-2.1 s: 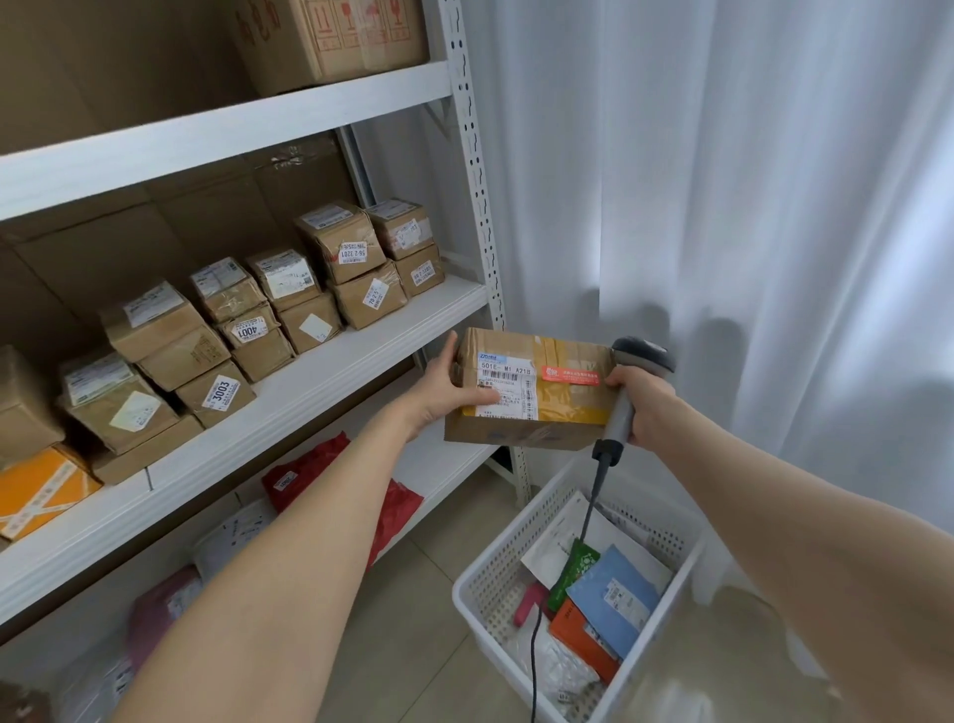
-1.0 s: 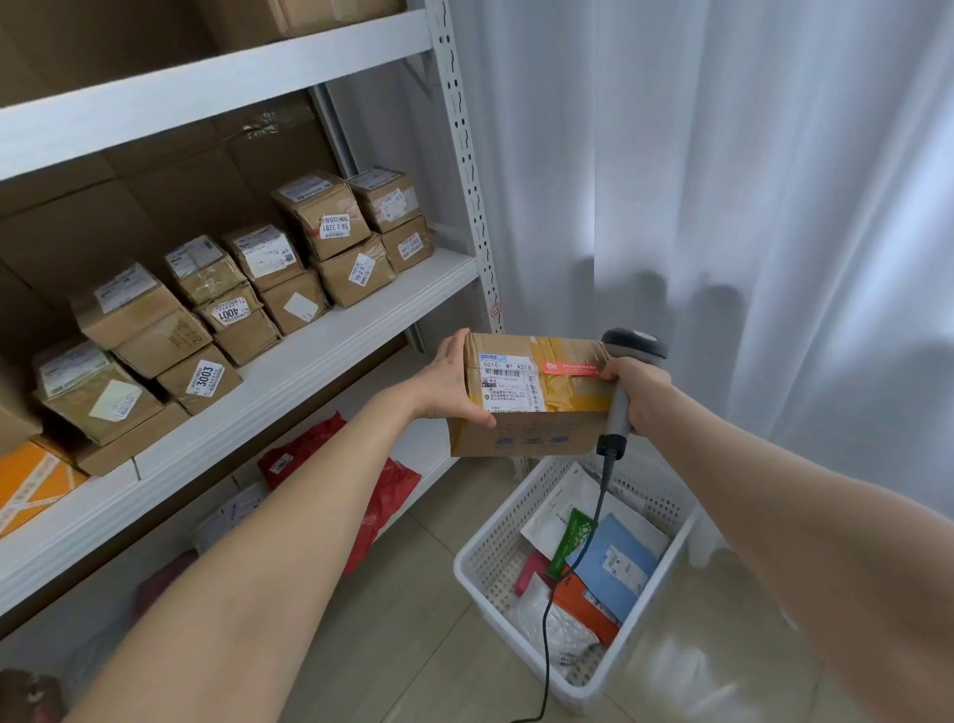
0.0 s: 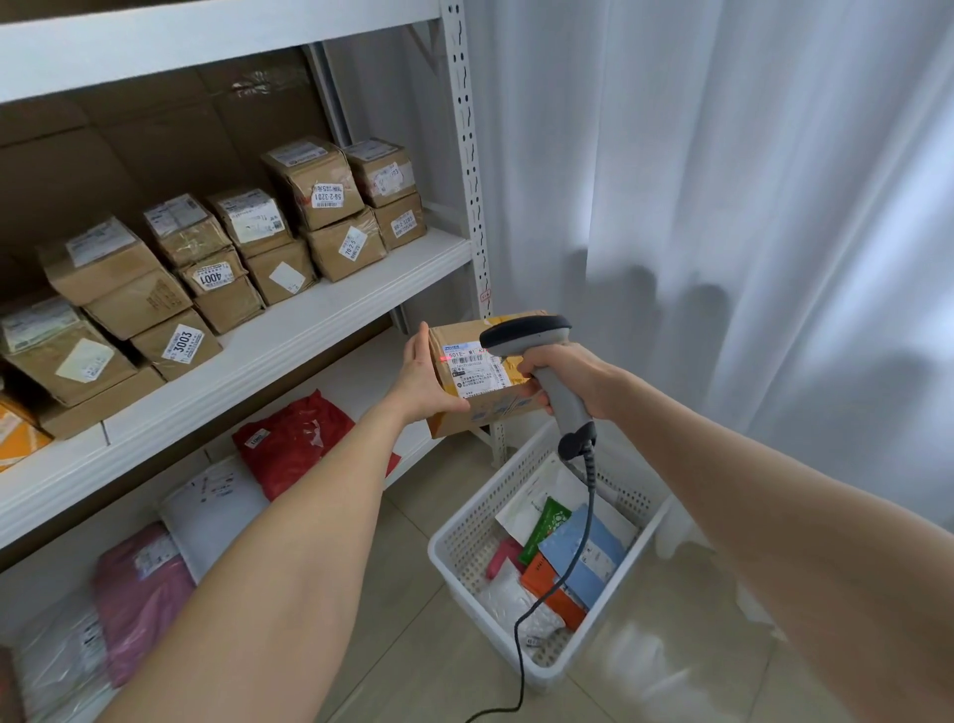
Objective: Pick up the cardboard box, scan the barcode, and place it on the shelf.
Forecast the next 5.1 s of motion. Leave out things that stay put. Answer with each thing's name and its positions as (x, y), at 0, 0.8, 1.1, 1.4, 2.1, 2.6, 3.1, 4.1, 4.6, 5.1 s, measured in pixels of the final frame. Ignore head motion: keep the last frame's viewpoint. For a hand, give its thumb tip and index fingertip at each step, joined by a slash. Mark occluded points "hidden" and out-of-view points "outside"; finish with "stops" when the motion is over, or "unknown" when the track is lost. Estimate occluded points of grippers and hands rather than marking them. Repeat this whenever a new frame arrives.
cardboard box with yellow tape: (483, 376) (477, 377) (478, 378) (482, 379) (437, 448) (321, 487) (242, 471) (99, 568) outside outside
gray corded barcode scanner: (552, 373) (551, 373) (554, 372) (554, 373) (506, 400) (403, 425) (338, 452) (229, 531) (120, 631) outside
left hand: (472, 404)/(426, 320) (462, 403)/(413, 323) (463, 404)/(412, 326) (464, 407)/(409, 329) (404, 472)/(326, 423) (283, 487)/(264, 480) (206, 475)/(208, 470) (59, 560)/(29, 583) (25, 653)/outside outside
right hand: (520, 371)/(518, 372) (516, 373)/(517, 372) (518, 370)/(517, 374) (520, 373)/(521, 374) (475, 404)/(485, 397) (368, 411)/(391, 419) (304, 446)/(323, 451) (189, 539)/(204, 537) (84, 657)/(96, 642) outside

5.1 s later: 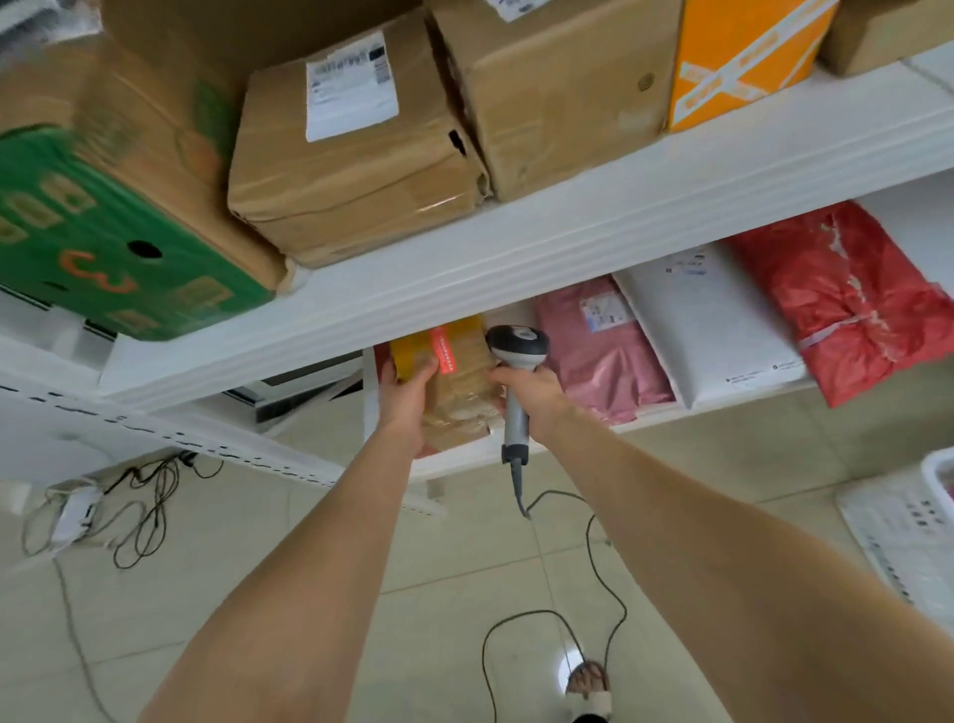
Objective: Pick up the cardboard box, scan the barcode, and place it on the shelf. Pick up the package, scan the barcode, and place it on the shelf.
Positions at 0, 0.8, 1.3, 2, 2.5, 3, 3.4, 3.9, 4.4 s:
cardboard box with yellow tape: (447, 380) (422, 384) (420, 368) stops
gray corded barcode scanner: (517, 383) (494, 385) (856, 423) outside outside outside outside outside outside
left hand: (441, 354)/(410, 350) (383, 353)/(350, 352) (694, 379)/(693, 365) outside outside outside outside outside outside
right hand: (486, 380)/(500, 377) (465, 383)/(478, 380) (797, 410)/(832, 412) outside outside outside outside outside outside

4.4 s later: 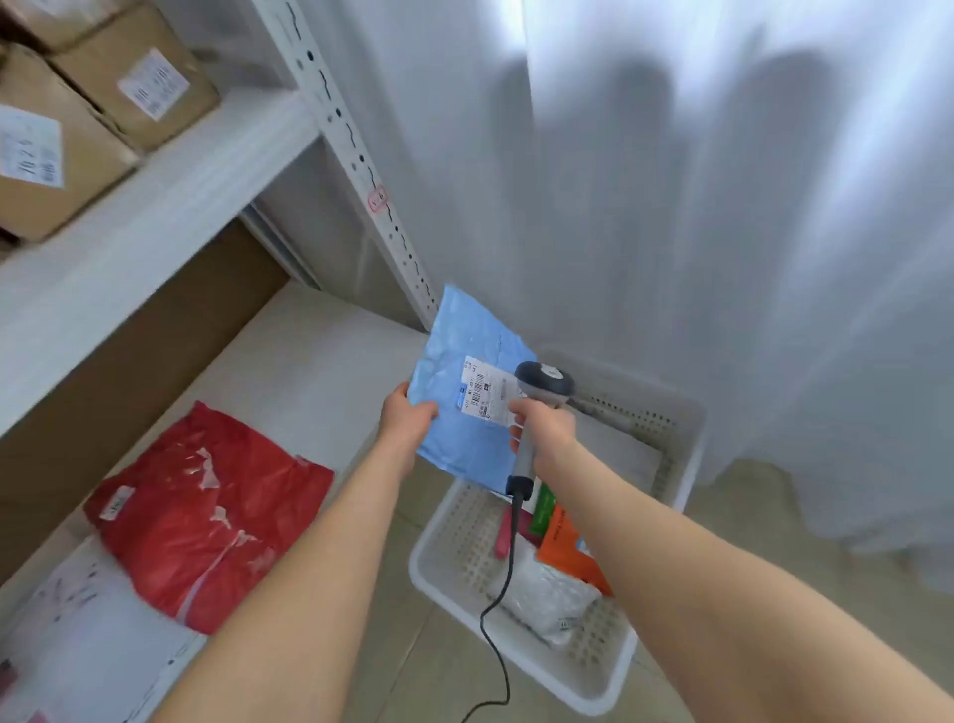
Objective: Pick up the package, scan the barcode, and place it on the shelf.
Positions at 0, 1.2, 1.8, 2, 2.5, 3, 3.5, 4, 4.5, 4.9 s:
gray corded barcode scanner: (534, 417) (441, 225) (495, 248) (459, 285) (417, 350) (392, 365) (341, 461) (117, 661) outside outside
light blue mailer bag: (474, 391) (90, 255) (139, 232) (124, 265) (87, 272) (74, 317) (16, 627) outside outside outside
left hand: (431, 412)/(435, 391) outside (171, 324)/(159, 329) (147, 324)/(139, 334) (127, 329)/(115, 343) (128, 368)/(120, 381) (92, 609)/(111, 579) outside outside outside
right hand: (508, 409)/(519, 406) (378, 234)/(398, 218) (433, 247)/(447, 235) (370, 284)/(389, 283) (327, 370)/(338, 357) (308, 381)/(319, 377) (266, 490)/(295, 461) (49, 710)/(72, 681) outside outside

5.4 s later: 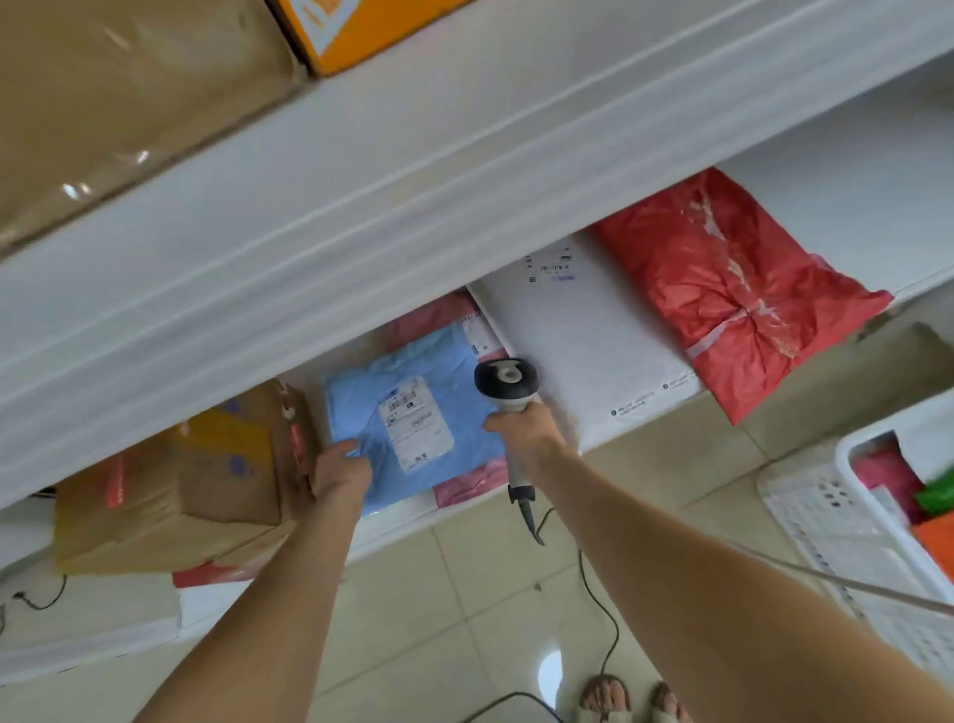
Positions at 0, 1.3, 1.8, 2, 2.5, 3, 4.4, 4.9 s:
gray corded barcode scanner: (513, 417) outside outside outside outside outside hidden hidden
light blue mailer bag: (413, 417) (466, 458) stops
green and white mailer bag: (938, 492) (938, 492) (938, 492) (938, 492) (938, 492) outside outside outside
left hand: (353, 463)/(350, 441) outside outside outside outside outside unknown
right hand: (488, 429)/(497, 423) outside outside outside outside outside unknown

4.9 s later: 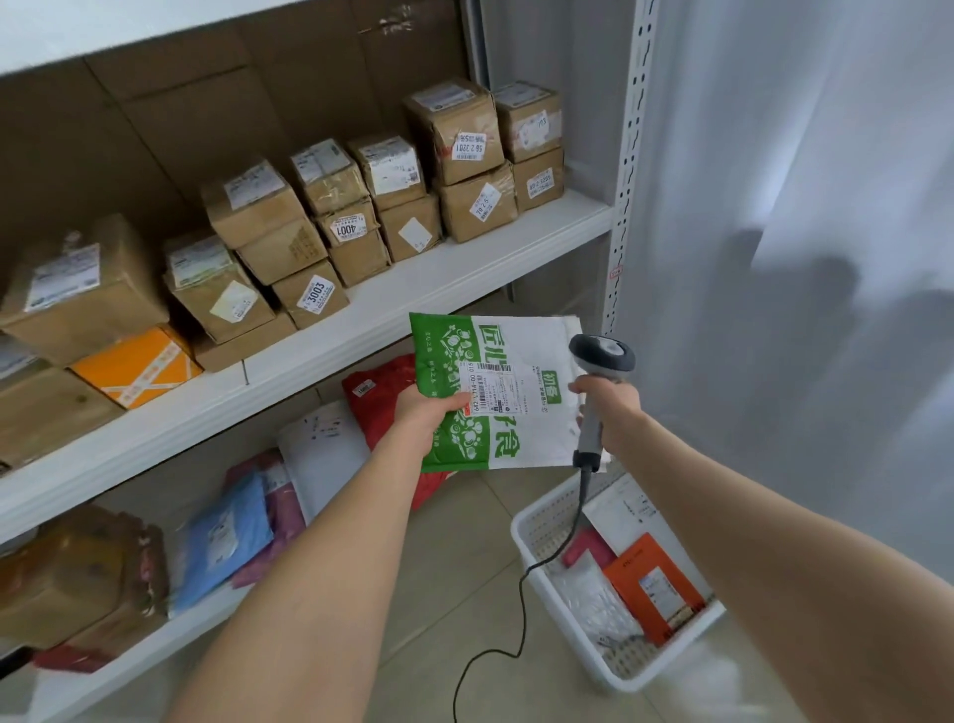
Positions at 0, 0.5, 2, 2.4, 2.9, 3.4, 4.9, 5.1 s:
gray corded barcode scanner: (596, 391) (546, 413) (553, 410) (557, 407) (555, 408) (527, 438) (362, 468) (361, 468)
green and white mailer bag: (499, 392) (476, 402) (478, 401) (483, 400) (482, 408) (422, 428) (312, 472) (311, 472)
left hand: (475, 401)/(457, 390) (449, 411)/(436, 408) (449, 414)/(439, 411) (454, 411)/(445, 410) (457, 419)/(445, 420) (441, 445)/(421, 443) (293, 512)/(295, 516) (299, 521)/(298, 520)
right hand: (569, 391)/(581, 388) (516, 412)/(517, 411) (523, 410)/(525, 408) (528, 402)/(529, 402) (529, 409)/(532, 407) (493, 429)/(510, 433) (355, 478)/(354, 472) (353, 479)/(353, 472)

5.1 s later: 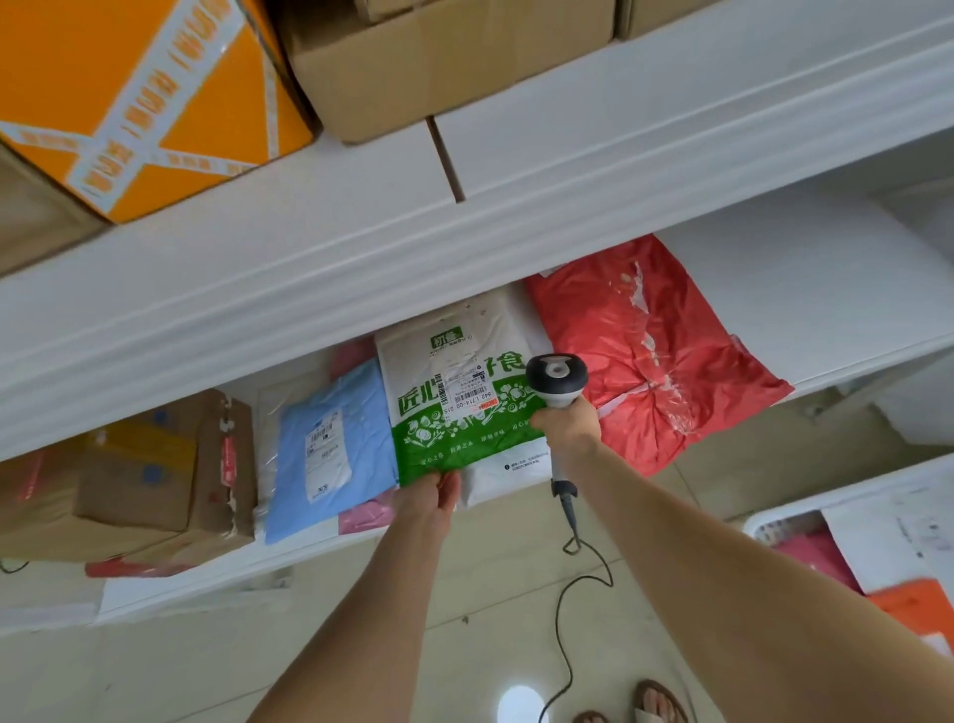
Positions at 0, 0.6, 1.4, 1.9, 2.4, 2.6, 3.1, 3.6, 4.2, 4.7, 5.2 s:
gray corded barcode scanner: (559, 411) (656, 395) outside outside outside outside outside outside hidden hidden hidden
orange MISTINE mailer bag: (915, 611) (915, 611) (915, 611) (915, 611) (915, 611) (927, 651) outside outside hidden hidden hidden
left hand: (447, 475)/(448, 475) (510, 395)/(519, 390) outside outside outside/(911, 592) (933, 642)/(888, 603) outside outside unknown
right hand: (540, 425)/(547, 417) (626, 405)/(643, 404) outside outside outside outside outside outside unknown

